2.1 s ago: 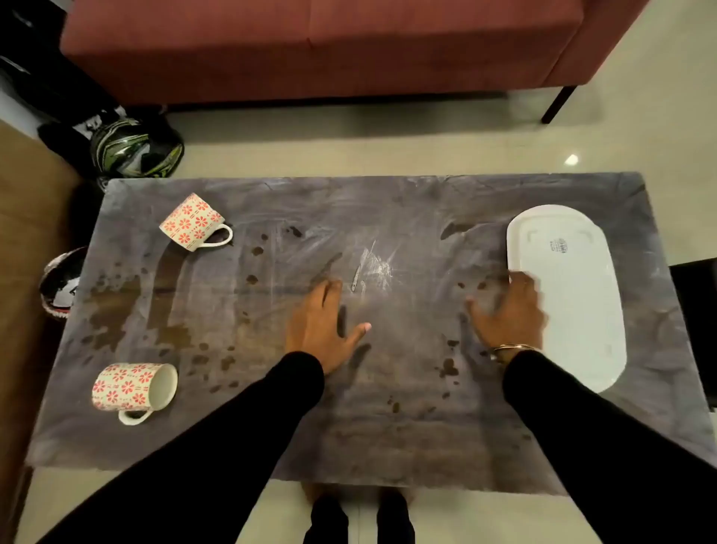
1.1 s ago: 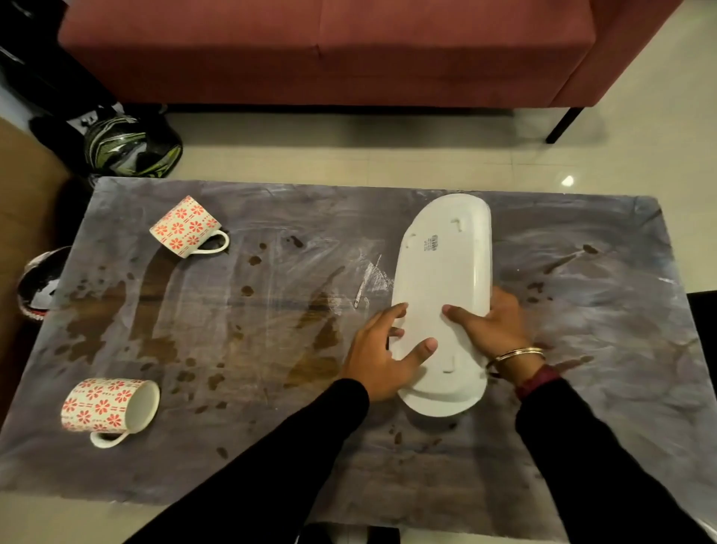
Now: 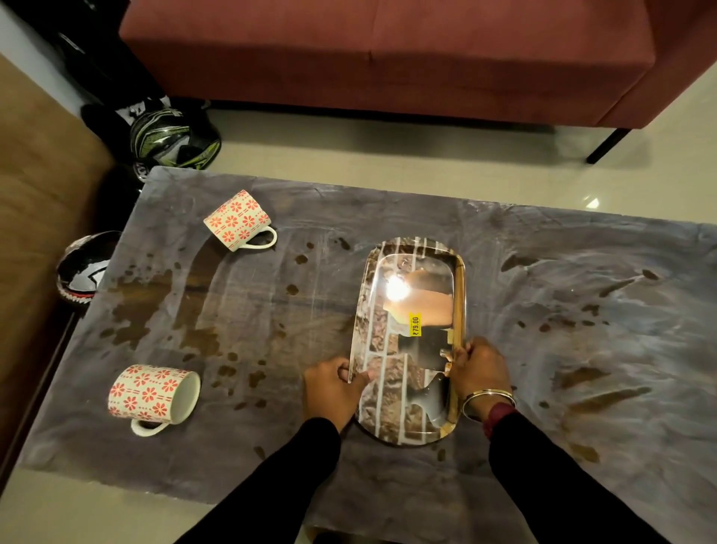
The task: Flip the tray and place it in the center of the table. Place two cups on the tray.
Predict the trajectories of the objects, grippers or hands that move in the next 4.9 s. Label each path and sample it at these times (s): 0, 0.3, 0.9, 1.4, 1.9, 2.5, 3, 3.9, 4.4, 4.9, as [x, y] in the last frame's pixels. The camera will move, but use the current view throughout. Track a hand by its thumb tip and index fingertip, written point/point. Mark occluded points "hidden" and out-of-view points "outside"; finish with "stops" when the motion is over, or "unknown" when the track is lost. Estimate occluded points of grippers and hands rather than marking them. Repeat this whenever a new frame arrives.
white mug with red flowers: [237, 220] [237, 220] [237, 220] [237, 220] [237, 220] [235, 223] [338, 227] [430, 271] [421, 278] [421, 278]
white mug with red flowers: [154, 395] [154, 395] [154, 395] [154, 395] [162, 392] [156, 384] [263, 330] [389, 356] [400, 374] [406, 358]
left hand: [370, 373]/[342, 387] [372, 376]/[344, 392] [164, 417]/[102, 418] [184, 426]/[121, 408] [162, 428]/[169, 428] [152, 422]/[165, 421] [261, 378]/[271, 382] [384, 396]/[390, 395] [384, 414]/[391, 401] [374, 388]/[373, 380]
right hand: [462, 350]/[463, 357] [462, 350]/[465, 358] [305, 343]/[312, 331] [275, 326]/[280, 313] [275, 238]/[289, 230] [265, 239]/[261, 244] [369, 235]/[369, 244] [458, 289]/[458, 283] [412, 332]/[418, 357] [405, 388]/[401, 327]

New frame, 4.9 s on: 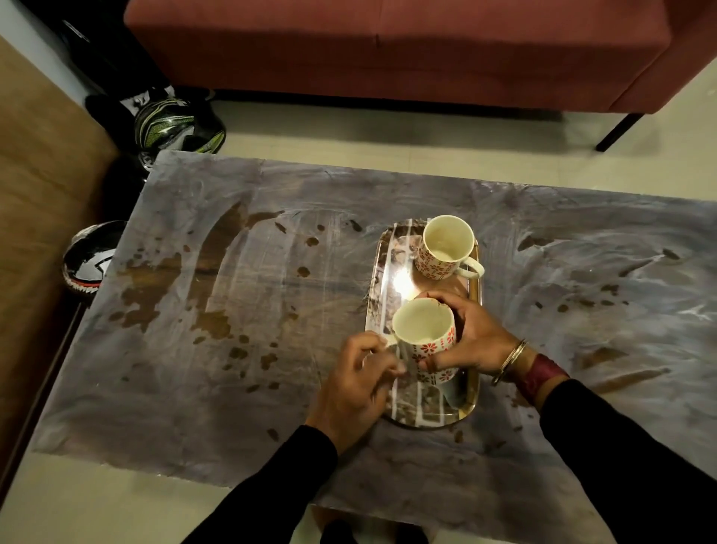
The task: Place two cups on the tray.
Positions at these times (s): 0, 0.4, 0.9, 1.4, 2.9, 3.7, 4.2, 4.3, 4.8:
oval printed tray with white underside: [423, 321] [423, 321] [423, 321] [423, 321] [424, 320] [324, 305] [198, 293] [192, 294] [181, 290]
white mug with red flowers: [426, 337] [429, 344] [427, 347] [437, 351] [193, 319] stops
left hand: [393, 366]/[393, 358] [410, 374]/[398, 356] [422, 390]/[405, 371] [394, 359]/[394, 340] [374, 311]/[377, 309] [274, 300]/[276, 299] [152, 294]/[154, 288] [145, 293]/[146, 287] [139, 288]/[136, 281]
right hand: [424, 367]/[419, 305] [427, 374]/[414, 313] [425, 370]/[410, 312] [426, 378]/[436, 318] [474, 326]/[476, 323] [372, 312]/[379, 315] [248, 298]/[250, 299] [239, 300]/[243, 299] [225, 297]/[227, 296]

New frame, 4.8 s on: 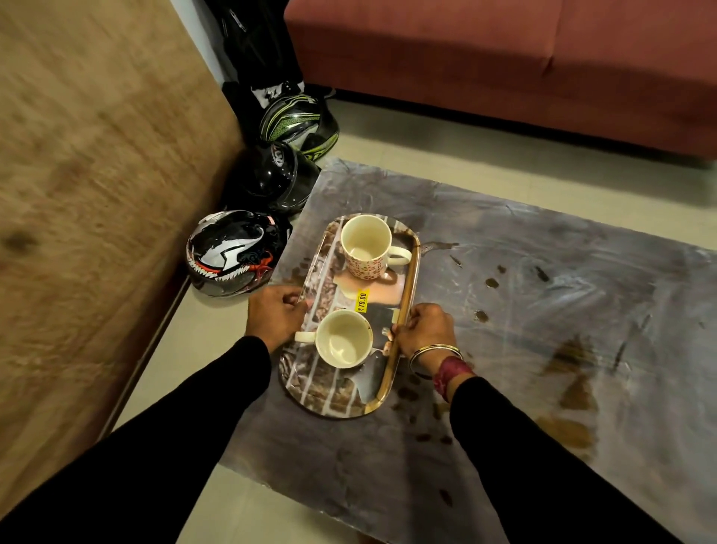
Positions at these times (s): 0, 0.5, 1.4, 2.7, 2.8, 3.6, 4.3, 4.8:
oval printed tray with white underside: [352, 313] [343, 302] [346, 271] hidden hidden hidden hidden hidden
left hand: [308, 302]/[303, 292] [301, 287]/[294, 277] [302, 257]/[299, 249] outside outside outside outside outside
right hand: [394, 328]/[403, 329] [385, 318]/[391, 318] [387, 282]/[394, 284] outside outside outside outside outside

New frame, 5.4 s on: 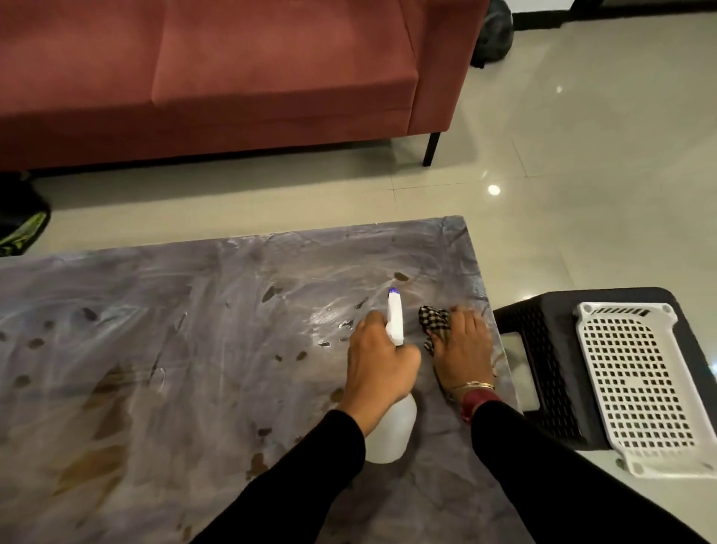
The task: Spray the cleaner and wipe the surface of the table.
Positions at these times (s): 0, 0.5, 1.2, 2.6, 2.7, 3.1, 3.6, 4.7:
white spray bottle with purple nozzle: [389, 398] [367, 436] [367, 447] outside outside outside outside outside
dark checkered cloth: [446, 332] [426, 241] [357, 292] [425, 475] [448, 381] [485, 520] [489, 445] [370, 538]
left hand: [396, 349]/[393, 339] [377, 394]/[371, 381] [378, 405]/[372, 391] outside outside outside outside outside
right hand: [434, 344]/[449, 320] [403, 239]/[420, 218] [347, 312]/[334, 287] [423, 511]/[389, 467] [427, 388]/[414, 351] outside/[444, 508] [466, 456]/[450, 413] outside/[360, 490]

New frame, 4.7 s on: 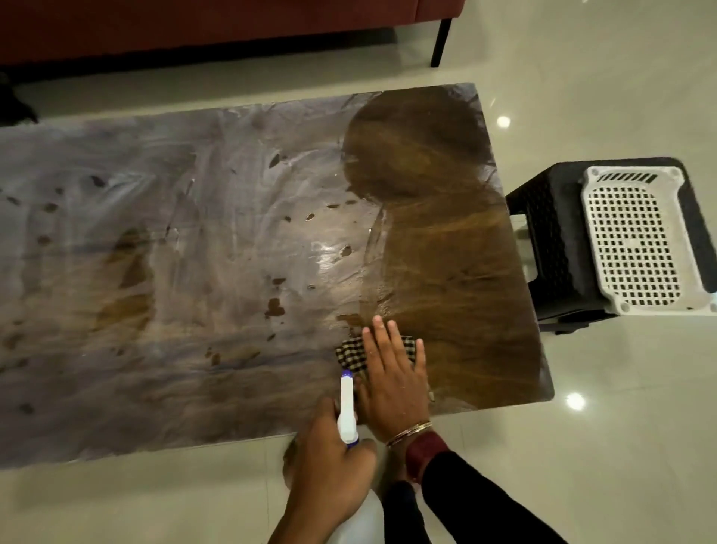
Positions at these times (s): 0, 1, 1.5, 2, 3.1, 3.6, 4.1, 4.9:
white spray bottle with purple nozzle: [352, 477] [206, 456] [232, 392] [245, 285] [239, 219] [234, 236] [217, 239] [92, 398]
dark checkered cloth: [379, 359] [303, 300] [410, 236] [367, 217] [293, 171] [347, 98] [318, 173] [208, 201]
left hand: [366, 445]/[359, 424] [226, 432]/[229, 400] [258, 362]/[255, 337] [264, 242]/[261, 224] [258, 172]/[250, 157] [256, 204]/[253, 183] [242, 203]/[237, 183] [112, 362]/[110, 349]
right hand: [359, 379]/[369, 331] [279, 306]/[301, 275] [392, 232]/[417, 220] [349, 229]/[363, 203] [275, 180]/[276, 146] [321, 96]/[342, 82] [312, 186]/[303, 159] [197, 217]/[193, 190]

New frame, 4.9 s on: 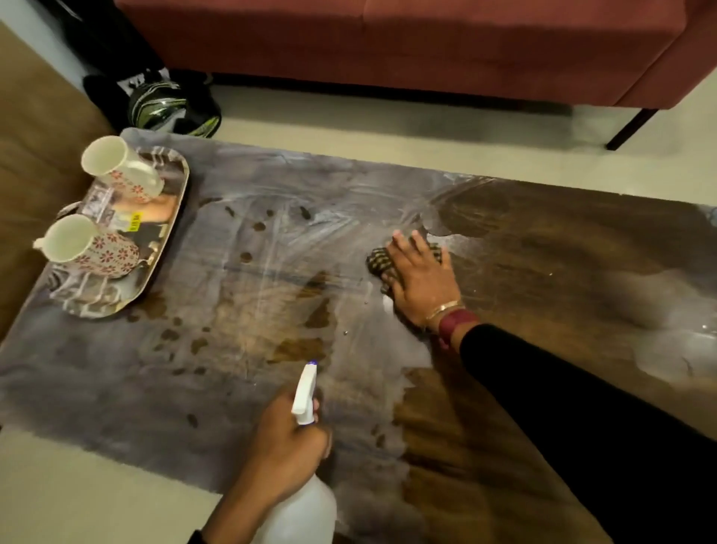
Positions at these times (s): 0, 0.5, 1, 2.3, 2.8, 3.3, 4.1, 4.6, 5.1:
white spray bottle with purple nozzle: [300, 482] [290, 533] outside [184, 464] [194, 417] [211, 378] [267, 303] [278, 298] [180, 303]
dark checkered cloth: [403, 265] [361, 427] [389, 302] [344, 381] [406, 253] [292, 339] [360, 190] [479, 183] [300, 197]
left hand: [319, 442]/[320, 426] [316, 528]/[312, 498] outside [222, 406]/[224, 397] [229, 352]/[232, 326] [247, 335]/[251, 306] [298, 258]/[299, 241] [306, 252]/[306, 240] [205, 243]/[208, 238]
right hand: [390, 279]/[389, 248] [352, 467]/[331, 420] [368, 313]/[375, 281] [321, 406]/[336, 360] [385, 255]/[406, 233] [255, 384]/[258, 355] [344, 194]/[356, 169] [458, 182]/[485, 170] [283, 205]/[295, 180]

